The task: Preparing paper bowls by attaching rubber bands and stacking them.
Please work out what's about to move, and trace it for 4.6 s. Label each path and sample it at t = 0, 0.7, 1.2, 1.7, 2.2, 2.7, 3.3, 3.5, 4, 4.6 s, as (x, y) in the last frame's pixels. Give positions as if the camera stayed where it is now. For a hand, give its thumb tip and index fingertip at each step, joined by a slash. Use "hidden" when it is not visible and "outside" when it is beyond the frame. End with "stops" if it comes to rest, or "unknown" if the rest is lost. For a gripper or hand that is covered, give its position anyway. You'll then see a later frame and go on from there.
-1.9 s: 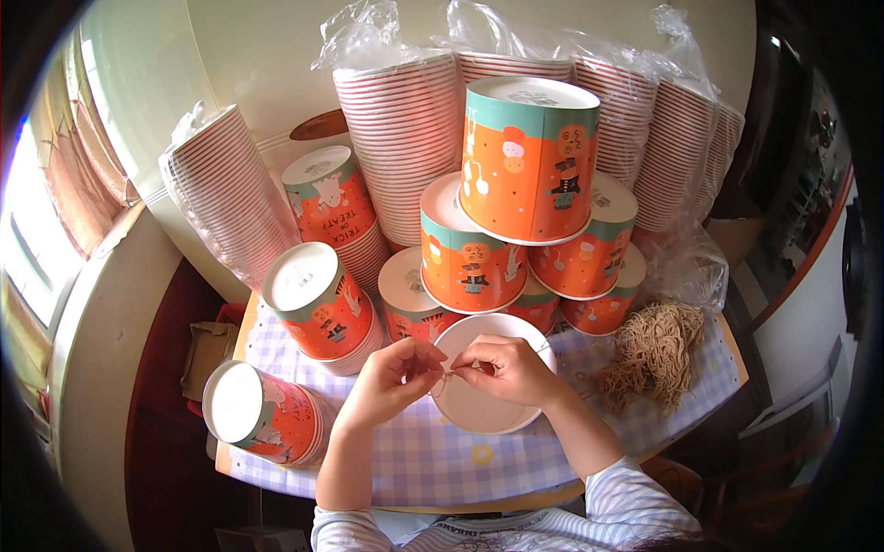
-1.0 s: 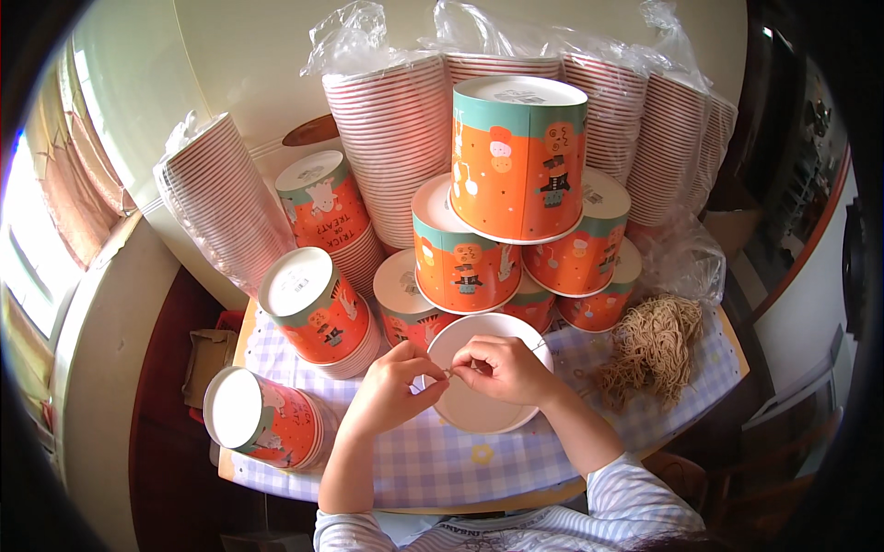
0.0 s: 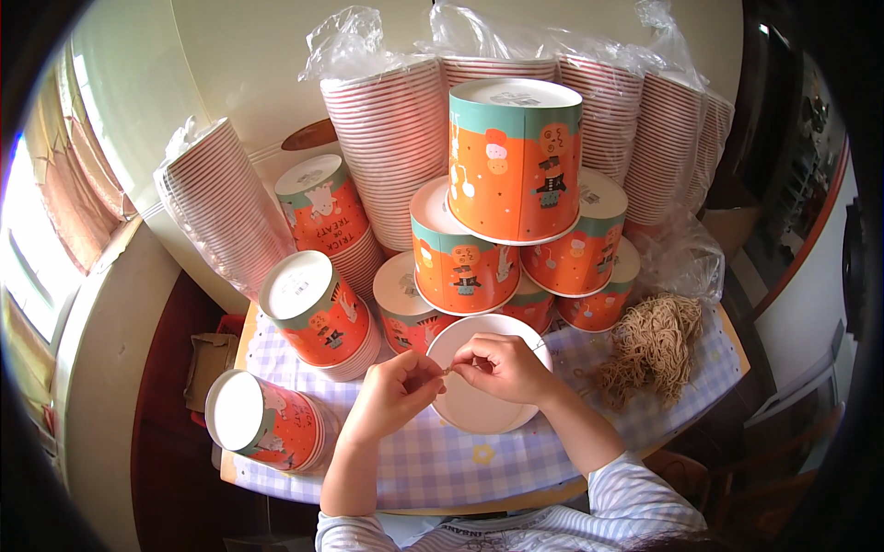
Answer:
left hand: (440, 382)/(436, 376) (444, 374)/(442, 368) (445, 374)/(440, 368) (445, 371)/(443, 369) (435, 369)/(432, 371) (431, 366)/(428, 368) (446, 375)/(447, 374) (448, 379)/(450, 377) (448, 377)/(449, 382) (450, 372)/(448, 374)

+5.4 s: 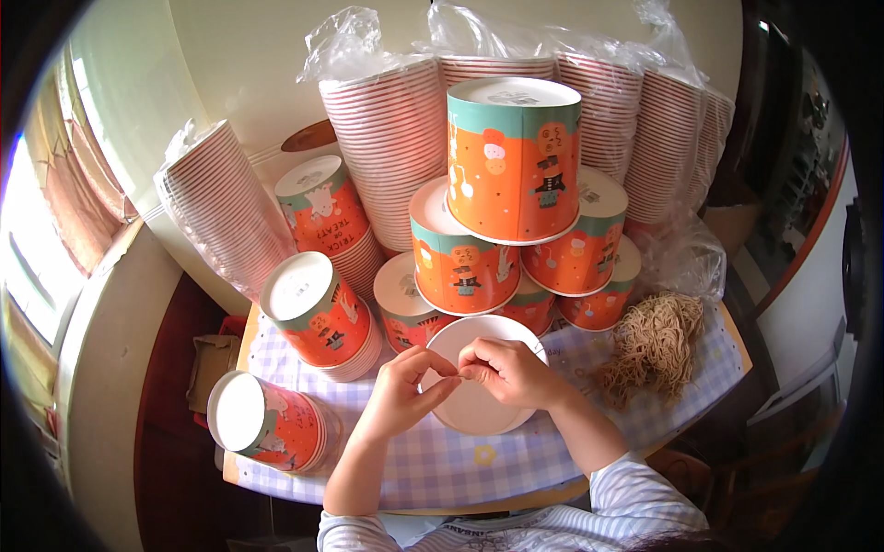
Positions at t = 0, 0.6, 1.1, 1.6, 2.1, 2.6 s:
open paper bowl with white inside: (485, 375) (485, 375) (485, 375) (486, 376) (472, 363) (472, 364)
piece of tan twine: (460, 377) (457, 374) (455, 399) (430, 423) (470, 423) (472, 420)
left hand: (452, 384)/(449, 374) (431, 386)/(426, 382) (415, 417)/(412, 418) (420, 428)/(414, 430) (444, 436)/(440, 436) (448, 432)/(450, 425)
right hand: (461, 372)/(469, 367) (481, 362)/(489, 349) (489, 389)/(483, 373) (451, 462)/(449, 457) (477, 450)/(473, 445) (477, 449)/(477, 449)

